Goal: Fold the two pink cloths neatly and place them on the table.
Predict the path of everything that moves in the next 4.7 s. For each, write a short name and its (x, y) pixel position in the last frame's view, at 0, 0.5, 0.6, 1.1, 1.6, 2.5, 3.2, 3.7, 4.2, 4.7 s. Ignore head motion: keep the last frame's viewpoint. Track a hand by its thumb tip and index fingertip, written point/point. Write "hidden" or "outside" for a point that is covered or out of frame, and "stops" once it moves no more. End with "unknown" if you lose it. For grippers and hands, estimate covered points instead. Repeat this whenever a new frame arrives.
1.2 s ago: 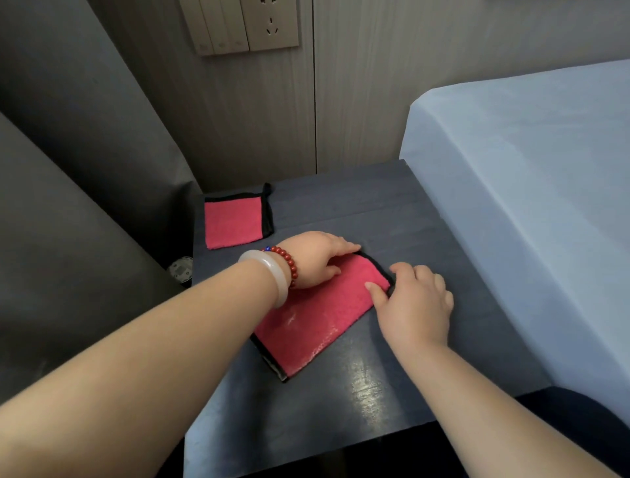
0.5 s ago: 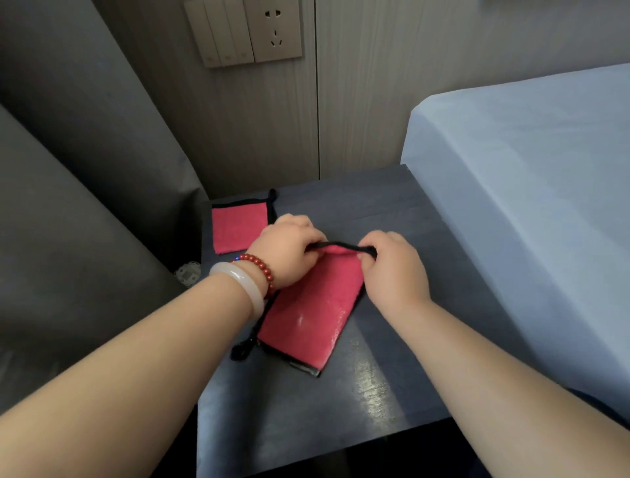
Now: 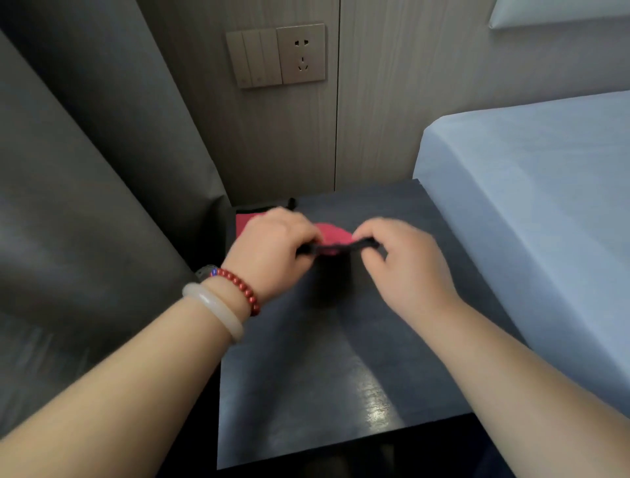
pink cloth with black trim: (333, 239) (335, 300) (335, 293) (334, 275) (331, 285) (328, 298) (326, 282) (334, 264) (328, 216) (327, 215)
left hand: (310, 252)/(320, 247) (315, 298)/(308, 296) (315, 271)/(307, 272) (327, 274)/(325, 244) (326, 289)/(315, 255) (306, 292)/(310, 255) (345, 299)/(332, 264) (338, 276)/(322, 246) (327, 225)/(319, 202) (326, 225)/(319, 201)
right hand: (371, 250)/(355, 242) (354, 291)/(349, 286) (353, 263)/(349, 257) (337, 264)/(344, 235) (336, 288)/(342, 254) (345, 323)/(349, 307) (347, 298)/(339, 268) (345, 270)/(342, 242) (334, 220)/(337, 200) (333, 219)/(336, 198)

